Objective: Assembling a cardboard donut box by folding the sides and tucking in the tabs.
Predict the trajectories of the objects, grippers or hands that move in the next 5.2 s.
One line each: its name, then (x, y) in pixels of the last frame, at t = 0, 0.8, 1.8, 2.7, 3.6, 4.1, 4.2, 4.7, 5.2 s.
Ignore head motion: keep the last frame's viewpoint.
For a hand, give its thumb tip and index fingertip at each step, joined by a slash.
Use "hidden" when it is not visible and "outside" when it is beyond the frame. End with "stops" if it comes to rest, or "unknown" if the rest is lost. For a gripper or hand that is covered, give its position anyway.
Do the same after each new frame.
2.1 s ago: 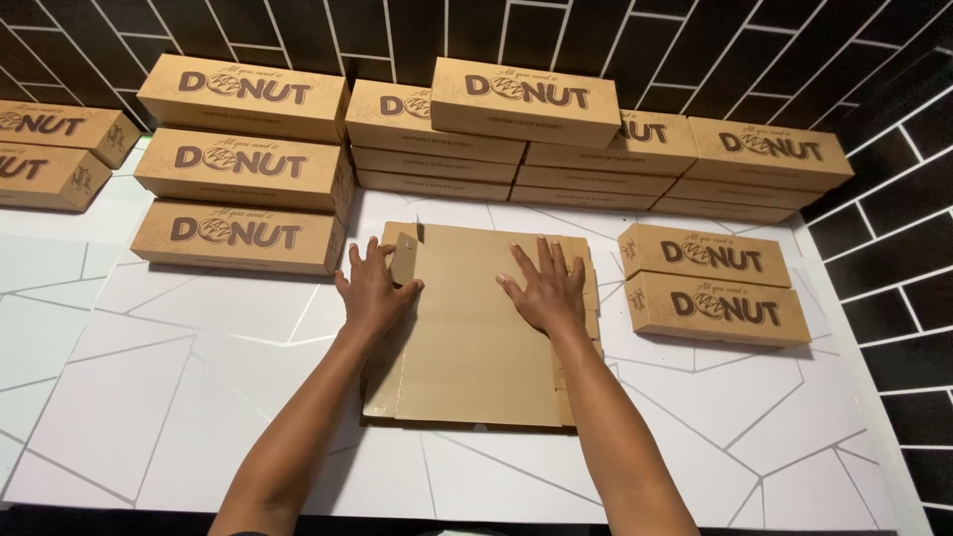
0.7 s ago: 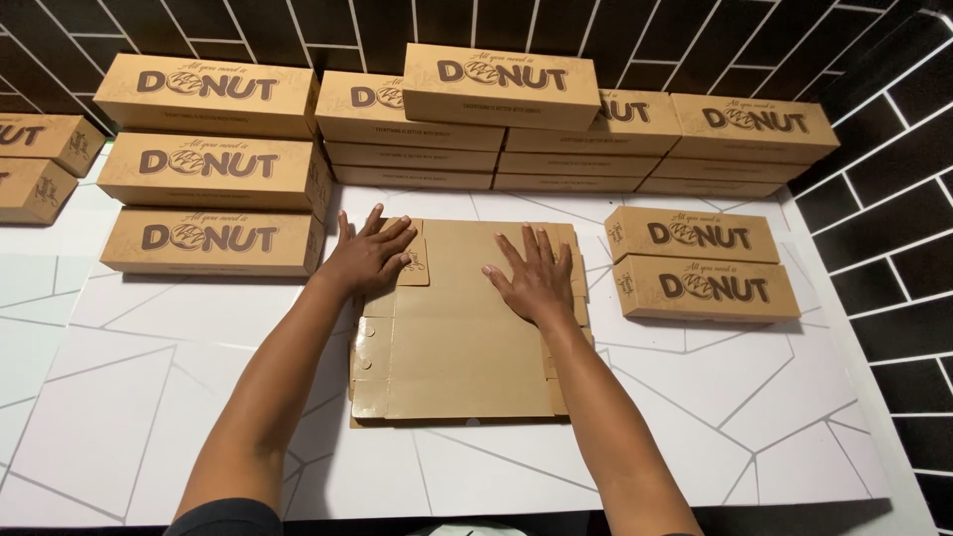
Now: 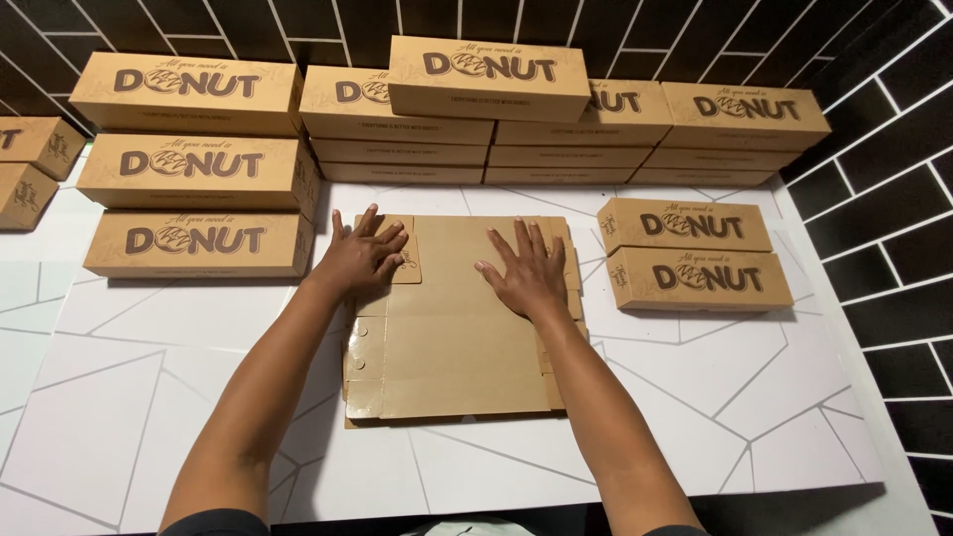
left hand: (402, 255)/(408, 237) (380, 306)/(386, 286) (408, 299)/(415, 279) (410, 293)/(407, 267) (410, 282)/(410, 270) (407, 298)/(409, 273) (409, 301)/(409, 271) (411, 282)/(410, 258) (376, 330)/(377, 311)

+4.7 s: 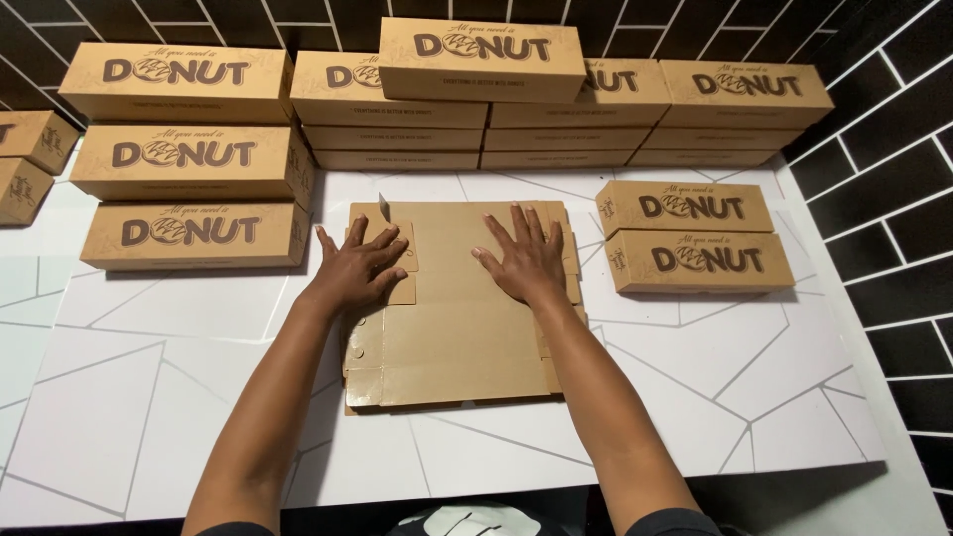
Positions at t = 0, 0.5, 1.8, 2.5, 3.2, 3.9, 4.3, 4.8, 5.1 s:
left hand: (407, 270)/(405, 245) (372, 318)/(373, 300) (409, 364)/(397, 299) (402, 355)/(400, 311) (397, 347)/(400, 312) (401, 341)/(399, 303) (397, 363)/(401, 322) (397, 343)/(398, 320) (401, 325)/(402, 307)

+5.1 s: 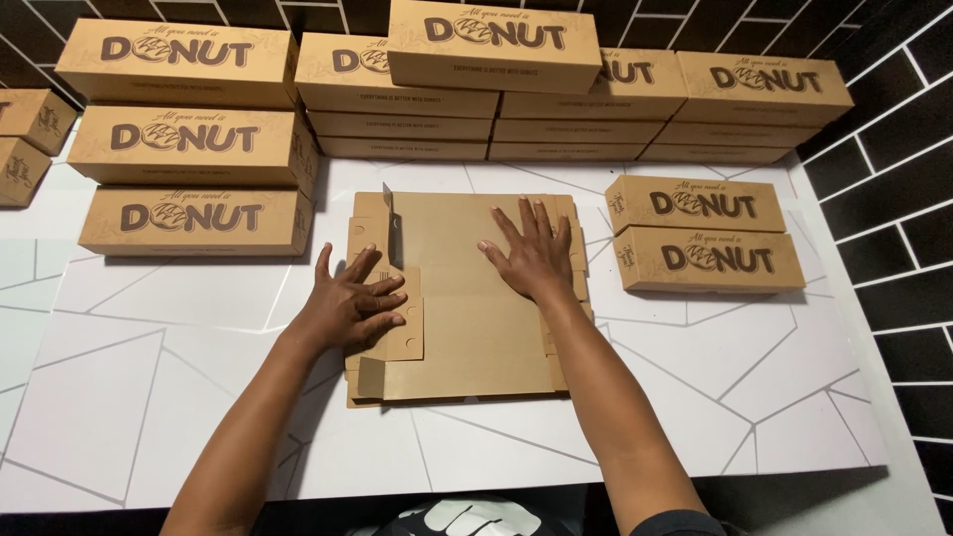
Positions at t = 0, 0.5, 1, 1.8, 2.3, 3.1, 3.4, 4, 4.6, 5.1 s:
left hand: (404, 319)/(404, 300) (399, 340)/(403, 327) (398, 342)/(401, 330) (378, 360)/(397, 336) (408, 375)/(404, 342) (406, 382)/(406, 341) (400, 377)/(404, 355) (381, 351)/(397, 326) (375, 415)/(425, 389) (388, 412)/(409, 362)
right hand: (483, 244)/(495, 212) (483, 244)/(495, 212) (483, 244)/(495, 211) (482, 243)/(494, 212) (481, 244)/(494, 211) (482, 244)/(495, 211) (481, 243)/(495, 212) (481, 244)/(494, 211) (506, 289)/(501, 270) (559, 364)/(572, 339)

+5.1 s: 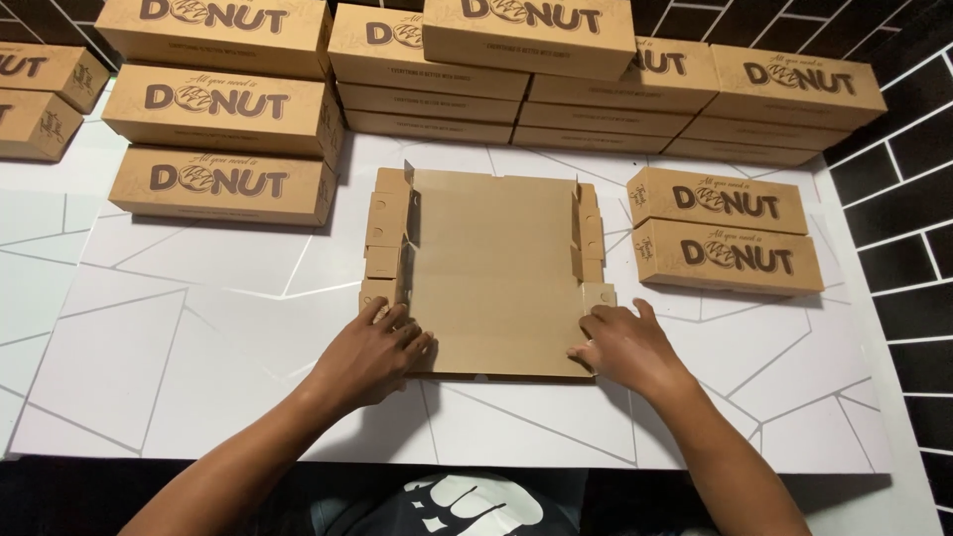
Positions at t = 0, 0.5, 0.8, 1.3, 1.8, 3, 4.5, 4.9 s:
left hand: (402, 386)/(425, 340) (405, 351)/(403, 338) (407, 323)/(395, 323) (447, 338)/(453, 323) (429, 362)/(432, 332) (371, 333)/(381, 295) (379, 318)/(359, 279) (388, 306)/(362, 272)
right hand: (572, 353)/(586, 331) (572, 379)/(588, 340) (576, 336)/(584, 343) (547, 341)/(535, 325) (537, 367)/(535, 332) (582, 350)/(591, 304) (422, 340)/(426, 332) (415, 341)/(424, 334)

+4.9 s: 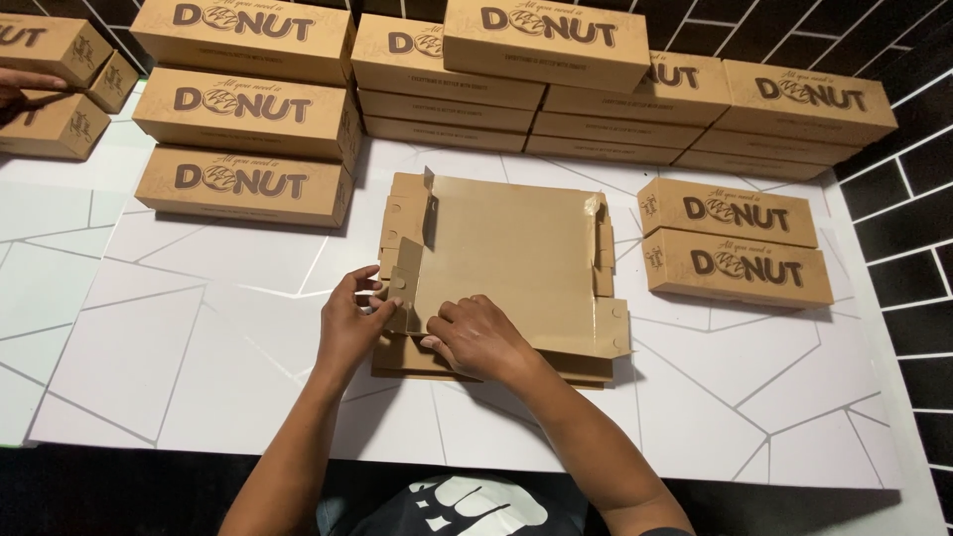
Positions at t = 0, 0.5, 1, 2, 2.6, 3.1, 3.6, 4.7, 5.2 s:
unfolded cardboard donut box: (505, 268) (506, 266) (506, 266) (506, 266) (507, 266) (507, 267) (508, 268) (493, 262) (480, 256)
left hand: (402, 305)/(377, 272) (409, 307)/(392, 288) (402, 305)/(398, 290) (404, 307)/(404, 293) (415, 314)/(408, 298) (424, 319)/(408, 289) (408, 315)/(406, 260) (378, 350)/(398, 326) (398, 338)/(401, 312)
right hand: (426, 340)/(435, 334) (428, 332)/(419, 318) (429, 333)/(418, 315) (430, 330)/(418, 307) (438, 336)/(430, 321) (450, 346)/(436, 329) (454, 348)/(444, 335) (554, 355)/(551, 339) (579, 346)/(572, 334)

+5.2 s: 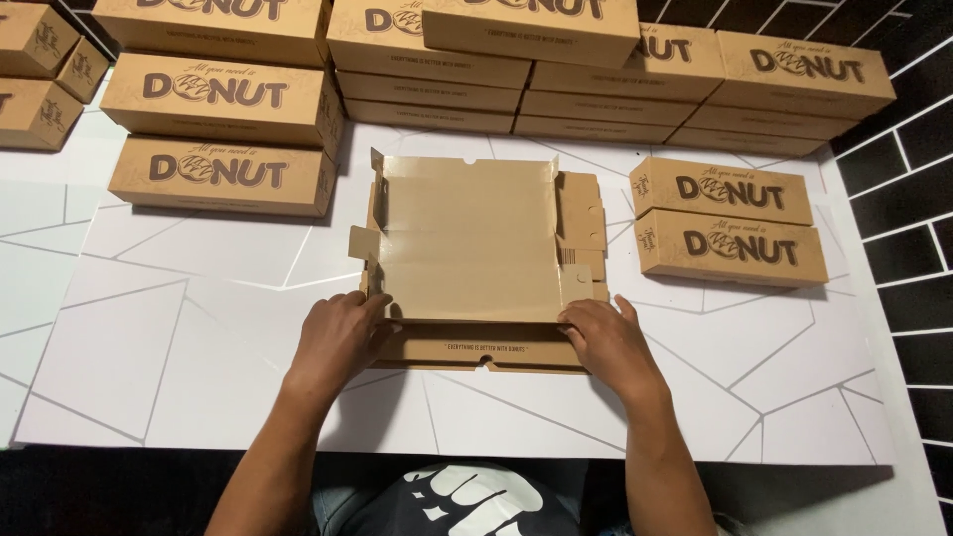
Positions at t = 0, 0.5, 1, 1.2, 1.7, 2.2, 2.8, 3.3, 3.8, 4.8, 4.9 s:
left hand: (385, 328)/(387, 302) (543, 339)/(535, 306) (548, 298)/(560, 300) (549, 293)/(560, 292) (553, 293)/(561, 293) (558, 290)/(565, 292) (558, 296)/(559, 292) (535, 289)/(546, 286) (384, 330)/(384, 307) (397, 319)/(398, 312) (400, 320)/(397, 311)
right hand: (570, 332)/(563, 320) (597, 317)/(593, 289) (575, 318)/(573, 308) (581, 317)/(585, 294) (591, 306)/(597, 286) (580, 299)/(590, 286) (580, 301)/(578, 293) (557, 326)/(564, 305) (555, 331)/(559, 313) (564, 329)/(567, 320) (566, 329)/(569, 321)

